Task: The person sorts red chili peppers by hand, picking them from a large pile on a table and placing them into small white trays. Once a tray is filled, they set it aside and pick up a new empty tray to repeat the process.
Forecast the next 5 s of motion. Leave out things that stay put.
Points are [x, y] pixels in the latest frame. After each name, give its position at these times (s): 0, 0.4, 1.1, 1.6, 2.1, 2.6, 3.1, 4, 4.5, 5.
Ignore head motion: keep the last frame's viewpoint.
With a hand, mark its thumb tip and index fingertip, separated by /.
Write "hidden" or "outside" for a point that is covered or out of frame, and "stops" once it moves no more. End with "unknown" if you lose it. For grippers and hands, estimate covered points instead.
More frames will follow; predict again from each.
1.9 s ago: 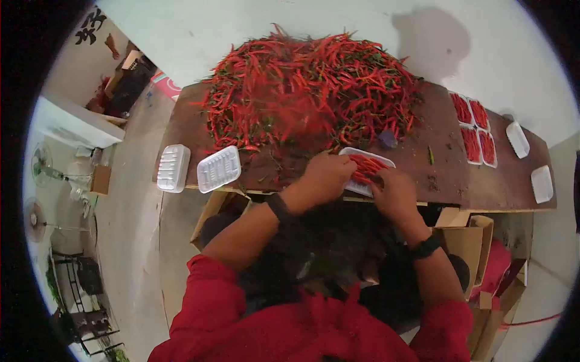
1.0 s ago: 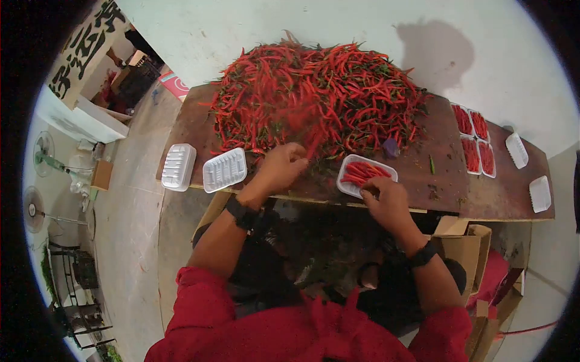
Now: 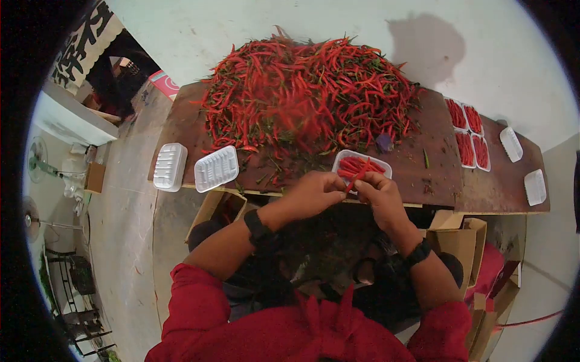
red chili pepper: [358, 176] [345, 193] [355, 184] [354, 181] [354, 181] hidden hidden hidden hidden hidden
left hand: [342, 196]/[343, 192] [343, 195]/[339, 195] [338, 192]/[338, 184] [336, 178]/[338, 171] [336, 177]/[338, 169] [333, 177]/[334, 174] [344, 180]/[348, 171] [342, 179]/[341, 176] [295, 135]/[298, 128] [289, 139]/[294, 131]
right hand: [358, 183]/[354, 181] [351, 191]/[353, 183] [371, 196]/[373, 191] [370, 194]/[372, 189] [368, 195]/[369, 189] [368, 193]/[369, 187] [368, 192]/[369, 187] [367, 191]/[367, 186] [366, 190]/[368, 186] [356, 190]/[359, 186]

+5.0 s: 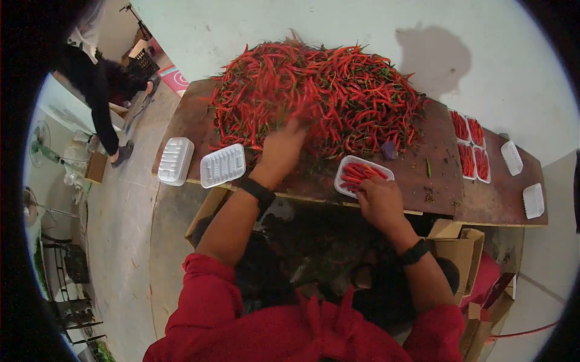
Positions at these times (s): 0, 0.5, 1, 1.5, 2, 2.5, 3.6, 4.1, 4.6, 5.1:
red chili pepper: hidden hidden [304, 144] [335, 189] [335, 196] [334, 201] [334, 201] [346, 201] [361, 174] hidden
left hand: [297, 140]/[303, 134] [294, 143]/[302, 127] [305, 151]/[302, 141] [326, 199]/[331, 191] [330, 205]/[329, 203] [329, 210]/[328, 206] [330, 208]/[327, 213] [341, 204]/[341, 202] [354, 174]/[356, 170] [341, 144]/[347, 137]
right hand: [360, 194]/[363, 190] [356, 197]/[359, 191] [351, 195]/[352, 188] [342, 185]/[342, 183] [340, 197]/[341, 194] [337, 212]/[340, 204] [345, 210]/[346, 206] [347, 216]/[348, 213] [360, 195]/[350, 188] [374, 185]/[365, 191]

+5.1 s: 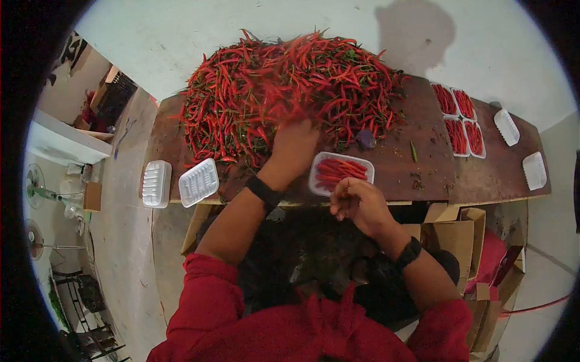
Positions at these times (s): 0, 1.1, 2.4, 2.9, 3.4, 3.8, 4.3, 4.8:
red chili pepper: hidden hidden hidden hidden hidden [264, 179] [289, 199] [292, 202]
left hand: [310, 142]/[316, 133] [289, 209]/[293, 197] [256, 188]/[256, 178] [258, 196]/[254, 184] [260, 186]/[261, 177] [267, 187]/[265, 176] [285, 211]/[283, 198] [286, 213]/[287, 192]
right hand: [347, 184]/[338, 193] [300, 206]/[307, 207] [304, 198]/[300, 204] [297, 206]/[298, 216] [295, 211]/[298, 216] [297, 199]/[298, 198] stops

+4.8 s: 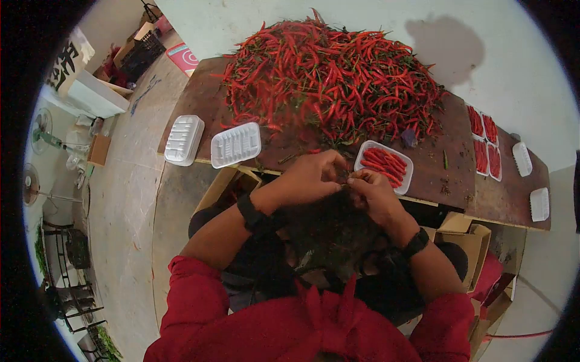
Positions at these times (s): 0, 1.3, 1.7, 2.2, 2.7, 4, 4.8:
red chili pepper: [343, 179] [376, 165] hidden hidden hidden hidden hidden
red chili pepper: hidden hidden hidden hidden [360, 191] [370, 181] [353, 188]
red chili pepper: hidden hidden hidden hidden hidden [342, 118] [337, 174]
left hand: [338, 188]/[341, 168] [366, 167]/[363, 164] [321, 127]/[329, 117] [316, 125]/[315, 117] [359, 188]/[362, 185] [335, 123]/[331, 119] [326, 182]/[325, 175]
right hand: [348, 180]/[347, 182] [348, 214]/[356, 219] [352, 213]/[359, 217] [351, 205]/[356, 213] [367, 174]/[356, 184] [368, 159]/[365, 167] [347, 167]/[341, 170]

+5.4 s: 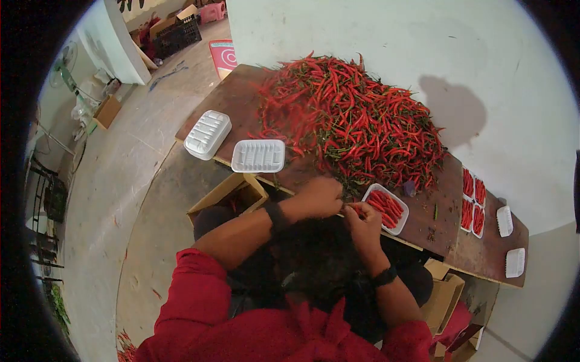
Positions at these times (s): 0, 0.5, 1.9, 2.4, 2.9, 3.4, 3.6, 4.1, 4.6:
red chili pepper: [354, 209] [372, 218] hidden hidden hidden hidden hidden hidden hidden
red chili pepper: hidden hidden [364, 175] [382, 201] [380, 212] [358, 237] [394, 216] [390, 222] [384, 215]
left hand: [338, 202]/[332, 199] [335, 194]/[334, 187] [351, 178]/[355, 169] [375, 203]/[379, 199] [362, 211]/[372, 205] [361, 218]/[366, 212] [345, 252]/[346, 250] [377, 224]/[379, 215] [369, 214]/[373, 207]
right hand: [346, 207]/[346, 209] [372, 200]/[367, 209] [467, 239]/[461, 242] [442, 249]/[441, 243] [381, 216]/[375, 210] [361, 236]/[363, 227] [390, 219]/[391, 214] [385, 224]/[384, 218] [388, 227]/[393, 220]

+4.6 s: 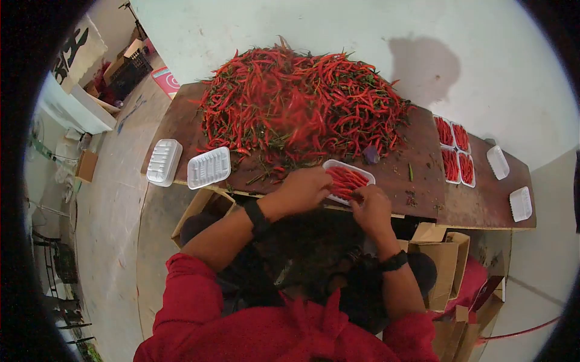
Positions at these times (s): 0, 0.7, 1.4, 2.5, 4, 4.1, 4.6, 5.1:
red chili pepper: hidden hidden hidden hidden [292, 137] [297, 144] [330, 189] [325, 194]
left hand: [326, 195]/[328, 186] [329, 185]/[333, 185] [320, 191]/[324, 186] [331, 194]/[331, 189] [292, 144]/[289, 135] [294, 150]/[290, 141] [319, 195]/[320, 186] [318, 204]/[320, 195]
right hand: [353, 203]/[357, 194] [353, 201]/[355, 194] [350, 201]/[352, 192] [351, 199]/[353, 194] [347, 194]/[349, 189] [344, 193]/[346, 189] [339, 191]/[337, 191] [337, 197]/[336, 197]

